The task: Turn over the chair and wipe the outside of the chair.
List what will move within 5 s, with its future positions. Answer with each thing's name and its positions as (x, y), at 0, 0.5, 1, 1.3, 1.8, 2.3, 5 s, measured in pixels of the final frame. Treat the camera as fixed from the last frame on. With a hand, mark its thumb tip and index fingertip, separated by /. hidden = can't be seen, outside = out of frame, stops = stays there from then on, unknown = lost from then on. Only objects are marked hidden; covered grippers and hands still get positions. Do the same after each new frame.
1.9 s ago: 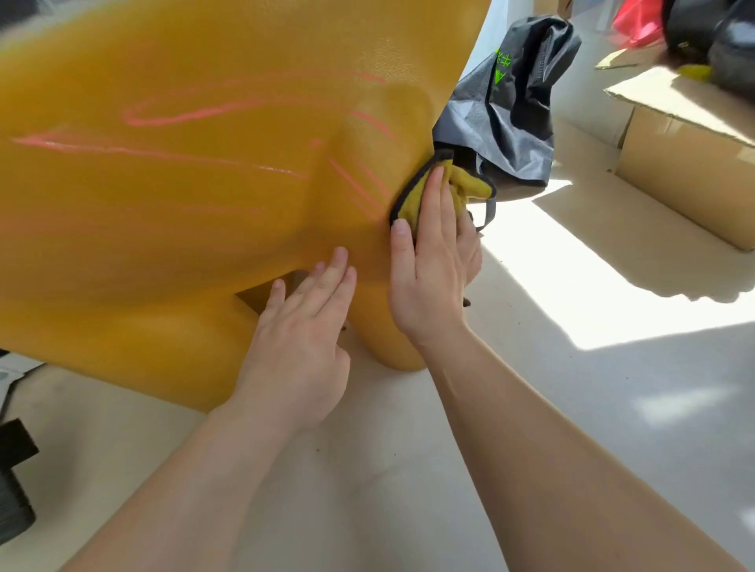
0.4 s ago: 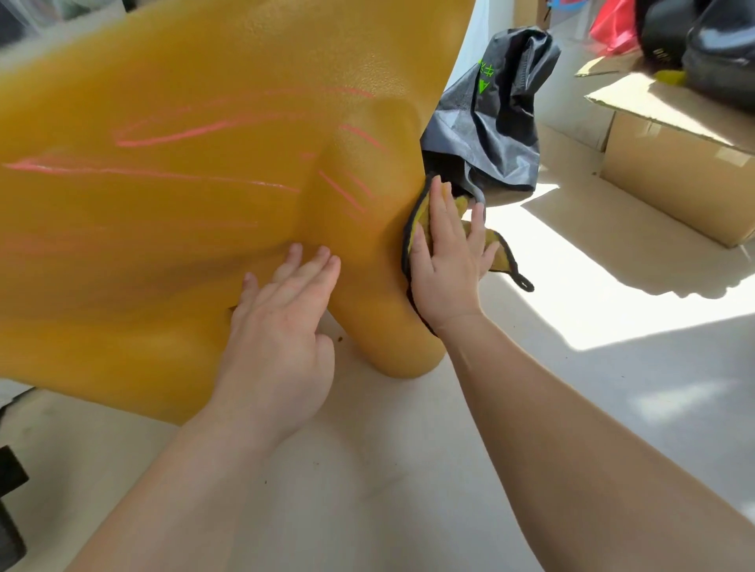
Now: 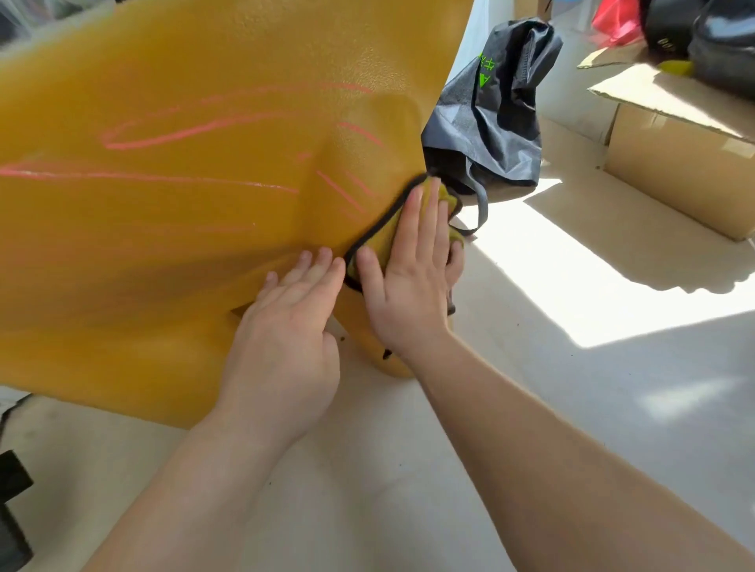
yellow cloth with black trim: (407, 242) (406, 250) (407, 249) (388, 192) (386, 212) (379, 214) (457, 89)
left hand: (311, 330)/(334, 258) (311, 330)/(339, 253) (221, 212)/(211, 38) (172, 210)/outside (167, 209)/(106, 4) (173, 217)/(118, 13) outside
right hand: (364, 245)/(418, 188) (374, 256)/(411, 196) (355, 243)/(423, 194) (343, 194)/(397, 119) (333, 203)/(394, 131) (336, 190)/(403, 120) (380, 40)/outside

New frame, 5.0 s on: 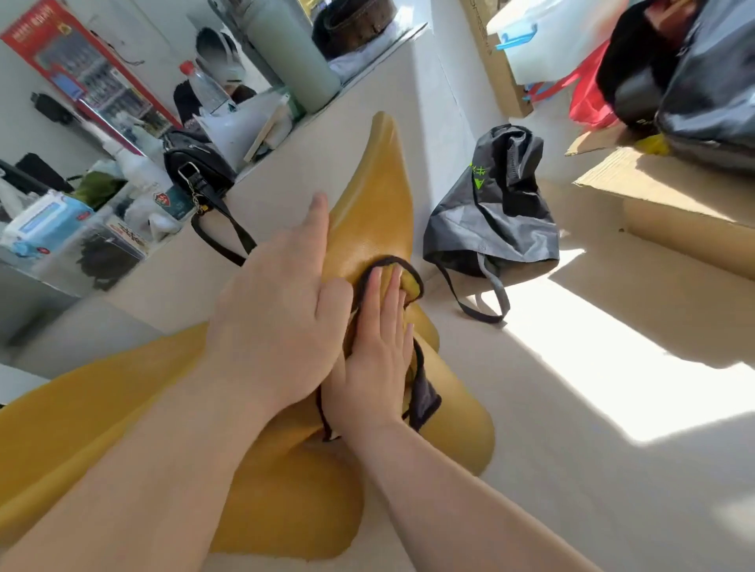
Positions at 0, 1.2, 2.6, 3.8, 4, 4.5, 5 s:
yellow cloth with black trim: (380, 336) (418, 416) (300, 387) (282, 420) (279, 388) (219, 447) (221, 449)
left hand: (332, 272)/(321, 189) (205, 503)/(130, 411) (188, 518)/(134, 409) (156, 522)/(129, 414) (125, 527)/(99, 419) (115, 540)/(70, 441) (120, 528)/(70, 438)
right hand: (320, 320)/(376, 269) (371, 414)/(420, 364) (227, 430)/(275, 329) (259, 441)/(260, 398) (196, 412)/(230, 338) (169, 487)/(190, 414) (178, 505)/(191, 427)

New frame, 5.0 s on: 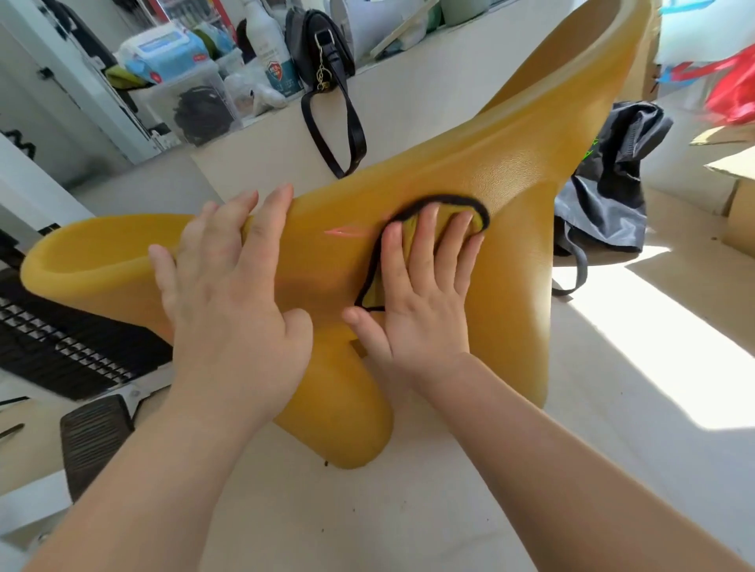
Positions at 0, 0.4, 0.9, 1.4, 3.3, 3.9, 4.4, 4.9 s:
yellow cloth with black trim: (421, 250) (412, 282) (407, 291) (465, 200) hidden hidden (332, 339) (340, 278)
left hand: (283, 308)/(281, 186) (278, 312)/(280, 189) (275, 312)/(281, 190) (265, 312)/(280, 182) (107, 231)/(228, 190) (172, 265)/(256, 227) (177, 314)/(225, 233) (182, 304)/(214, 227)
right hand: (350, 301)/(404, 215) (344, 333)/(381, 249) (338, 338)/(371, 257) (390, 206)/(473, 137) unknown

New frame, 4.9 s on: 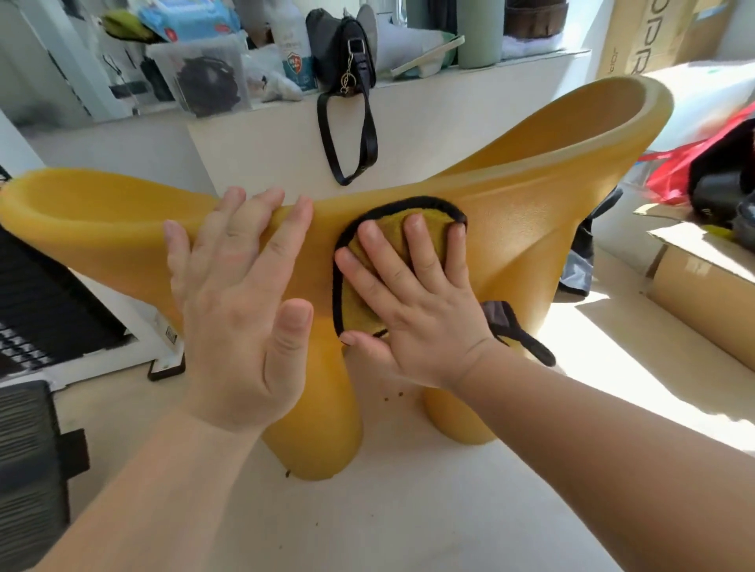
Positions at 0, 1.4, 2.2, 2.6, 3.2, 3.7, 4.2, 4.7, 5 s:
yellow cloth with black trim: (403, 274) (456, 304) (329, 338) (431, 340) (412, 321) (433, 333) (301, 341) (310, 348) (219, 346)
left hand: (309, 269)/(301, 200) (249, 286)/(242, 209) (270, 343)/(220, 262) (286, 378)/(245, 295) (395, 387)/(361, 337) (422, 310)/(379, 313) (323, 301)/(271, 305) (354, 309)/(280, 299) (266, 277)/(192, 282)
right hand: (345, 323)/(346, 246) (440, 323)/(414, 279) (333, 349)/(281, 331) (436, 353)/(396, 319) (394, 342)/(373, 284) (486, 340)/(450, 302) (382, 286)/(357, 213) (394, 276)/(365, 216) (386, 280)/(326, 219)

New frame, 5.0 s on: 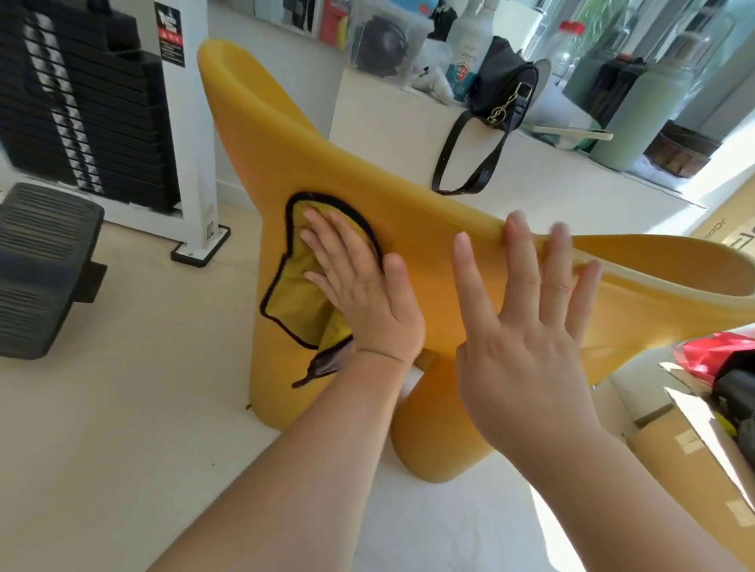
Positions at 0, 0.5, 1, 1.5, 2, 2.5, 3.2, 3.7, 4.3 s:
yellow cloth with black trim: (319, 277) (297, 254) (292, 249) (289, 226) (307, 212) (273, 233) (234, 171) (233, 126) (230, 114)
left hand: (392, 246)/(325, 214) (317, 216)/(272, 182) (296, 199)/(257, 177) (279, 163)/(237, 141) (298, 153)/(247, 131) (273, 180)/(238, 164) (220, 120)/(207, 110) (215, 47)/(191, 26) (221, 44)/(206, 29)
right hand: (493, 308)/(478, 233) (455, 272)/(434, 184) (451, 274)/(433, 189) (447, 271)/(429, 189) (446, 267)/(426, 195) (352, 181)/(340, 128) (270, 171)/(300, 112) (203, 100)/(230, 39) (242, 140)/(282, 120)

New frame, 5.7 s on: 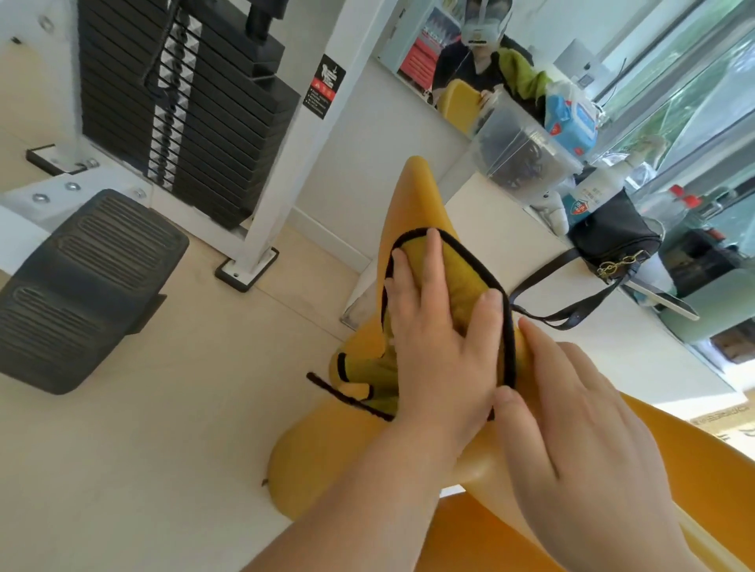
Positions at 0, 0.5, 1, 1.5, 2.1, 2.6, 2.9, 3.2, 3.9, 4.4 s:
yellow cloth with black trim: (436, 318) (404, 237) (380, 306) (391, 300) (400, 274) (397, 245) (420, 363) (451, 476) (498, 425) (484, 497)
left hand: (491, 290)/(434, 224) (413, 179)/(416, 196) (419, 254)/(395, 211) (441, 254)/(401, 214) (430, 217)/(399, 195) (416, 191)/(399, 176) (452, 312)/(405, 263) (526, 458)/(459, 381) (574, 410)/(538, 327) (560, 470)/(479, 389)
right hand: (494, 388)/(498, 313) (489, 378)/(503, 311) (478, 293)/(467, 264) (477, 289)/(469, 263) (474, 287)/(469, 260) (471, 261)/(461, 245) (543, 273)/(498, 288) (643, 436)/(610, 466) (660, 465)/(621, 506) (651, 459)/(627, 511)

